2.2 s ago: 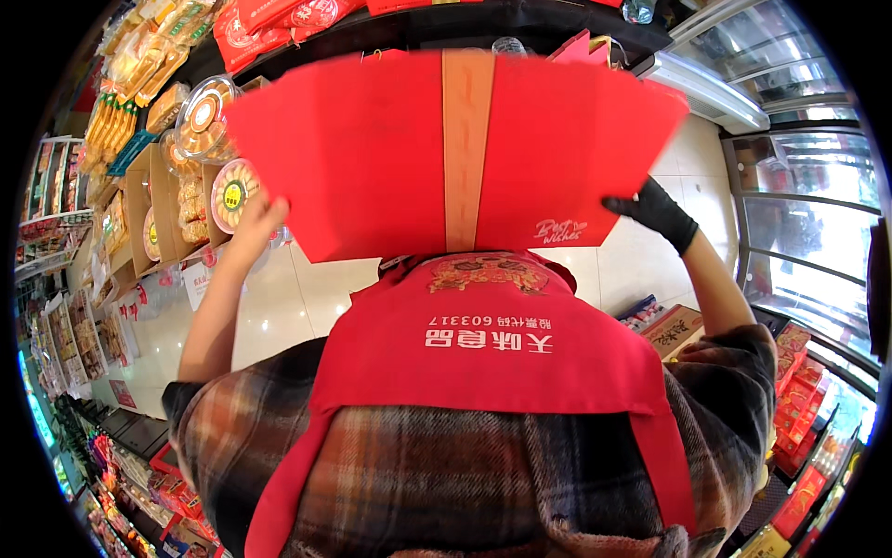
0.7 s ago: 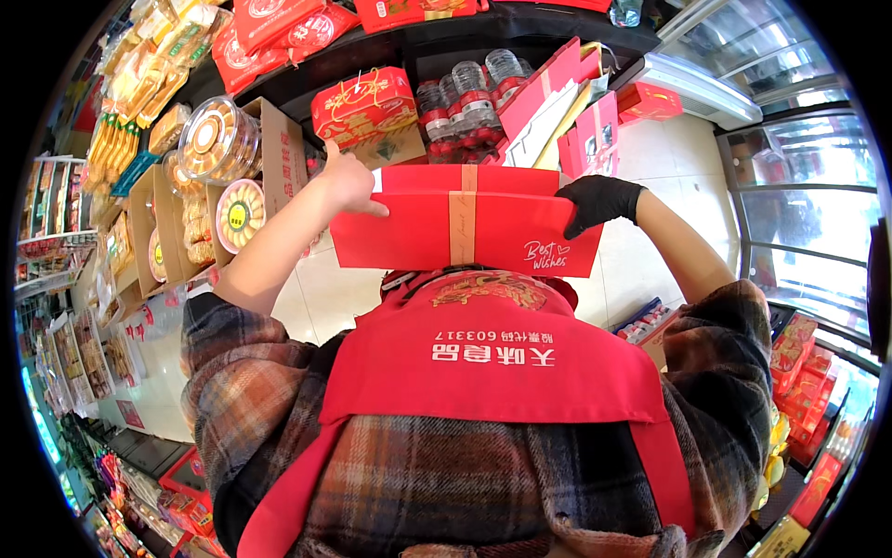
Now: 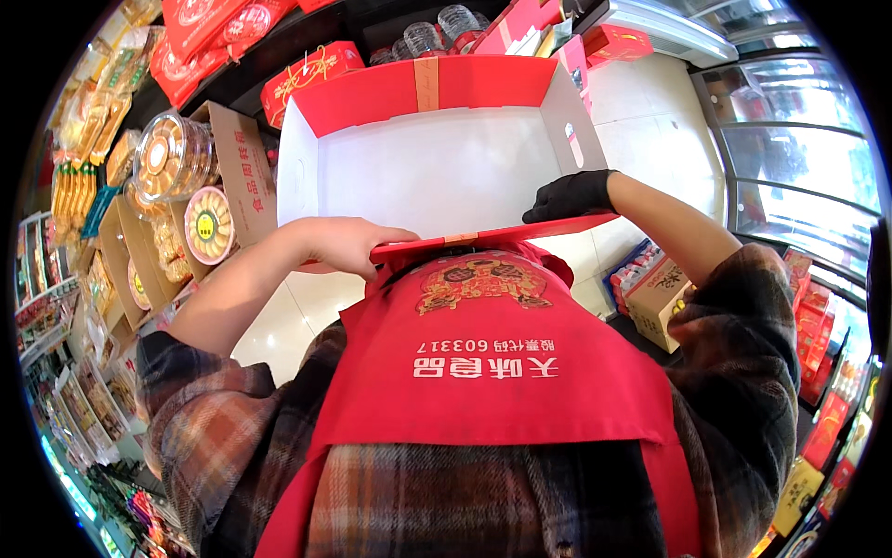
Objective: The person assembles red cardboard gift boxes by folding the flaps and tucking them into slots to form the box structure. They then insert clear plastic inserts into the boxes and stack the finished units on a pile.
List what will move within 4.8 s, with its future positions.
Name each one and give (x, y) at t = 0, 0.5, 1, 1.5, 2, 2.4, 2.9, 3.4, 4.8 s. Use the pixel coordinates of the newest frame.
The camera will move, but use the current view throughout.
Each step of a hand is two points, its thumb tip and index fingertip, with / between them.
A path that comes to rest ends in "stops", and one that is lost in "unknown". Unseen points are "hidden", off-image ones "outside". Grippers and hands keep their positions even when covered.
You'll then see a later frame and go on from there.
red Best Wishes gift box: (439, 160) (442, 184) (433, 164) (424, 167) (414, 159) (465, 153) (462, 199) (507, 190) (638, 218)
left hand: (375, 282)/(417, 247) (421, 254)/(426, 255) (403, 241)/(394, 265) (357, 252)/(356, 270) (333, 200)/(324, 223) (454, 203)/(442, 192) (458, 212)/(447, 210) (523, 215)/(507, 214) (658, 233)/(650, 237)
right hand: (531, 220)/(544, 218) (503, 240)/(502, 246) (482, 235)/(487, 237) (505, 181)/(526, 192) (485, 163)/(512, 149) (484, 128)/(490, 119) (646, 203)/(643, 206) (628, 106)/(625, 109) (635, 4)/(629, 1)

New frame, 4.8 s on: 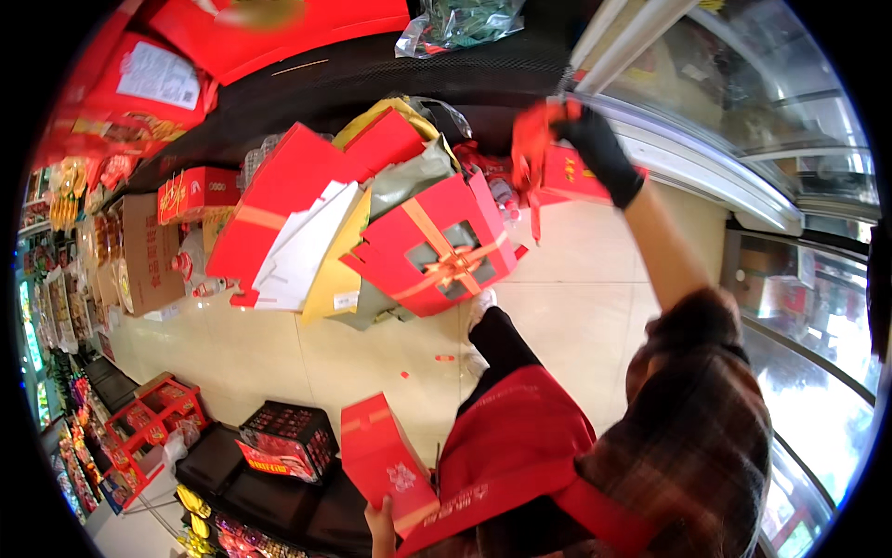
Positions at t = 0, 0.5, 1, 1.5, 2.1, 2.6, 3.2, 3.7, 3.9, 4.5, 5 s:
red Best Wishes gift box: (387, 467) (416, 470) (428, 450) (432, 454) (427, 433) (359, 375) (343, 502) (341, 495) (302, 527) outside outside
tangled bunch of red ribbons: (534, 146) outside (508, 41) stops
red ribbon handle: hidden hidden hidden hidden hidden (479, 201) (318, 527) (347, 543) (334, 540) outside outside
left hand: (388, 498)/(385, 492) (429, 495)/(428, 489) (438, 485)/(434, 480) (436, 484)/(430, 478) (435, 485)/(423, 483) (352, 420)/(356, 400) (293, 488)/(324, 482) (323, 502)/(321, 493) (297, 535)/(281, 513) outside/(178, 542) (242, 557)/(253, 527)

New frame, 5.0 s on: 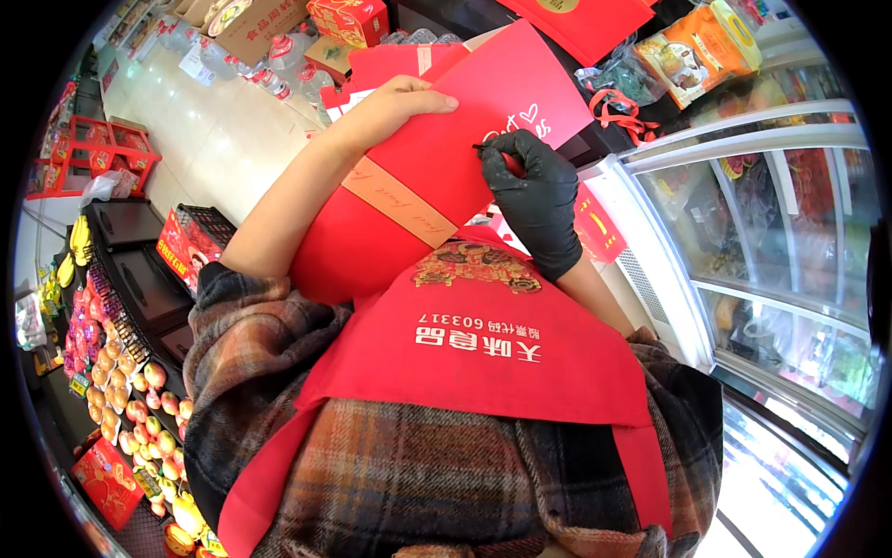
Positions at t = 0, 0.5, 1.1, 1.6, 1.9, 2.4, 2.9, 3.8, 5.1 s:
red ribbon handle: (510, 163) (498, 168) (510, 168) (503, 167) (501, 166) (500, 173) (496, 165) (491, 180) (493, 156)
left hand: (454, 100)/(456, 109) (455, 100)/(455, 110) (469, 109)/(474, 120) (471, 111)/(477, 120) (471, 114)/(478, 122) (459, 132)/(472, 133) (444, 125)/(454, 117) (453, 128)/(464, 123) (465, 135)/(472, 134)
right hand: (489, 153)/(493, 151) (484, 159)/(489, 157) (490, 162)/(497, 166) (489, 160)/(494, 165) (486, 160)/(493, 165) (490, 155)/(485, 161) (487, 168)/(492, 167) stops

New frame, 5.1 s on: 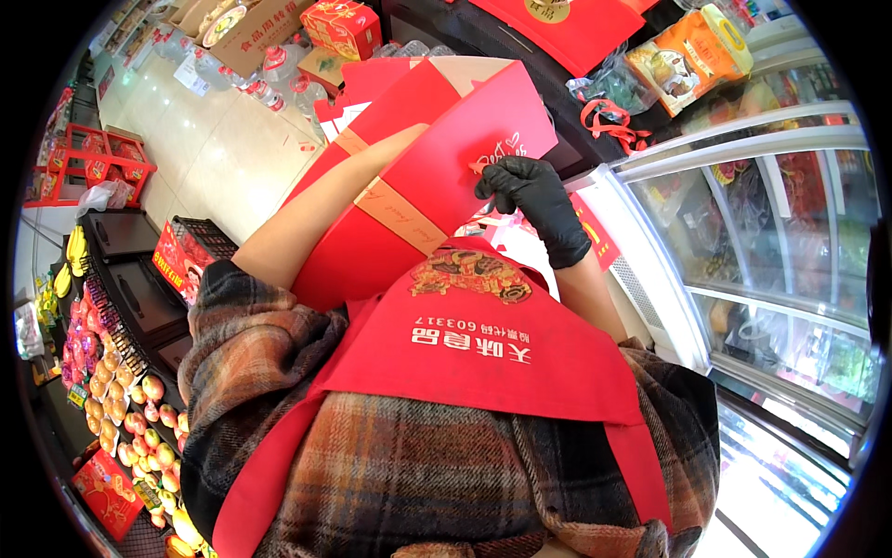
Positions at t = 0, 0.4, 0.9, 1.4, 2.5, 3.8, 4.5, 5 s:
red Best Wishes gift box: (418, 179) (418, 179) (422, 180) (426, 185) (327, 199) (472, 170) (501, 179) (495, 175)
red ribbon handle: (485, 174) (483, 170) (480, 177) (480, 182) (625, 203) (516, 165) (613, 144) (613, 150)
left hand: (457, 154)/(464, 151) (453, 150)/(461, 150) (453, 149)/(469, 149) (455, 168)/(472, 151) (285, 223)/(294, 222) (439, 197)/(425, 209) (448, 197)/(457, 137) (436, 194)/(448, 154)
right hand: (490, 173)/(484, 186) (503, 169)/(493, 181) (493, 183)/(484, 195) (487, 190)/(484, 208) (735, 278)/(732, 253) (568, 106)/(578, 95) (526, 190)/(525, 188) (506, 208)/(514, 205)

